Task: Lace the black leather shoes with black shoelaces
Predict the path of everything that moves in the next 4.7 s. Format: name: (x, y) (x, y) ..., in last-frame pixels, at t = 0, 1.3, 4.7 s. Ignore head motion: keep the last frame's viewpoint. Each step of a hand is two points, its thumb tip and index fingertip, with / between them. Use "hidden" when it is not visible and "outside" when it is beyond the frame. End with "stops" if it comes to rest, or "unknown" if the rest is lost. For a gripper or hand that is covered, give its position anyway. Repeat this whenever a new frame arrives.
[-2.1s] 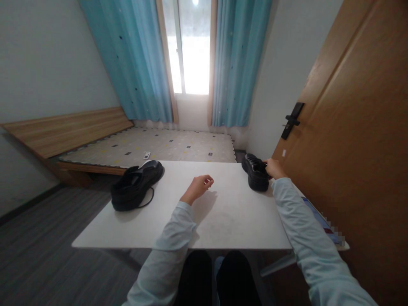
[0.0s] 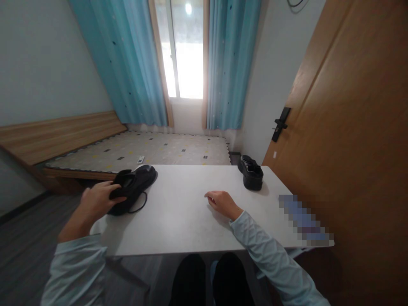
black leather shoe: (131, 187) (211, 187) (214, 202)
gray insole: hidden (131, 190) (149, 161)
left hand: (124, 195)/(122, 190) (219, 208)/(220, 209) (140, 157)/(137, 154)
right hand: (209, 199)/(204, 198) (218, 182)/(220, 172) (220, 188)/(216, 184)

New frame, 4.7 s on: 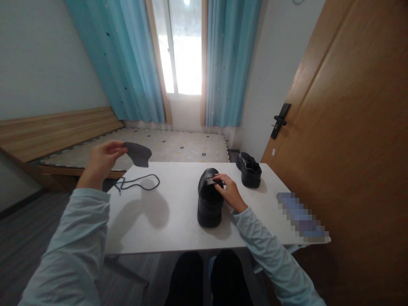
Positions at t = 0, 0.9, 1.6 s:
black leather shoe: (210, 199) (212, 168) (215, 171)
gray insole: (137, 154) (209, 215) (209, 220)
left hand: (130, 150)/(126, 147) (203, 187)/(204, 174) (208, 186)/(217, 181)

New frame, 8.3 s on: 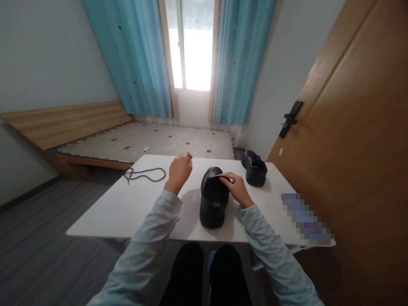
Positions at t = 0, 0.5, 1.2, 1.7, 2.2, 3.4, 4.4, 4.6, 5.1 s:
black shoelace: (145, 174) (143, 174) (169, 175) (204, 160) (185, 150) (175, 175) stops
left hand: (189, 161)/(191, 160) (168, 174)/(169, 172) (202, 161)/(207, 160) (211, 147)/(212, 147) (171, 151)/(175, 148) (218, 171)/(219, 170) (205, 177)/(205, 177) stops
right hand: (220, 178)/(217, 177) (219, 178)/(216, 177) (216, 182)/(215, 171) (225, 161)/(221, 165) (237, 157)/(232, 160) (215, 166)/(216, 161) (212, 175)/(212, 176) (214, 173)/(213, 178) (212, 175)/(209, 176)

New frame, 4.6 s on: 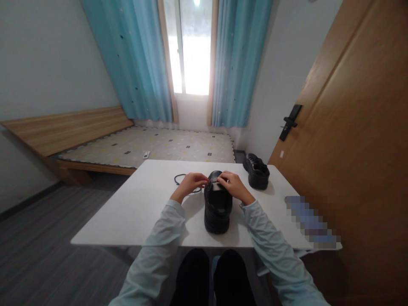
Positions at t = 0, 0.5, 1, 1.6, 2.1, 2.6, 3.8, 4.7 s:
left hand: (209, 183)/(209, 182) (208, 181)/(208, 181) (208, 181)/(207, 181) (208, 182)/(208, 181) (210, 181)/(207, 180) (209, 183)/(207, 181) (217, 179)/(220, 176) (224, 180)/(227, 180)
right hand: (217, 179)/(217, 183) (216, 180)/(213, 182) (214, 182)/(210, 182) (213, 183)/(209, 181) (214, 183)/(212, 183) (213, 182)/(210, 184) (221, 176)/(221, 178) (233, 181)/(231, 177)

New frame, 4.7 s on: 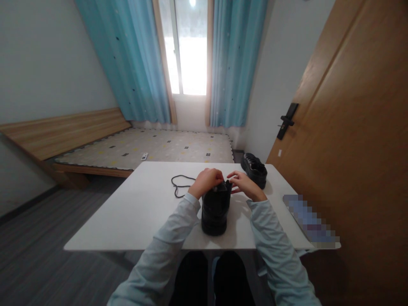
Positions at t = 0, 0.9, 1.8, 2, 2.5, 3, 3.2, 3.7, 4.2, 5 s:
black shoelace: (181, 184) (182, 184) (182, 185) (182, 185) (194, 187) (193, 189) (196, 186) (194, 179) (195, 178) (211, 176)
left hand: (220, 181)/(223, 182) (222, 181)/(225, 182) (223, 182)/(226, 179) (224, 180)/(227, 180) (198, 181)/(202, 177) (200, 184)/(200, 184) (198, 180)/(197, 181) (183, 167)/(180, 168) (184, 161)/(182, 159) (214, 177)/(212, 173)
right hand: (229, 182)/(228, 178) (230, 183)/(227, 180) (226, 186)/(227, 187) (227, 185)/(228, 186) (234, 182)/(237, 183) (243, 175)/(244, 176) (251, 167)/(253, 169) (287, 162)/(287, 164) (284, 157)/(283, 163) (218, 172)/(219, 174)

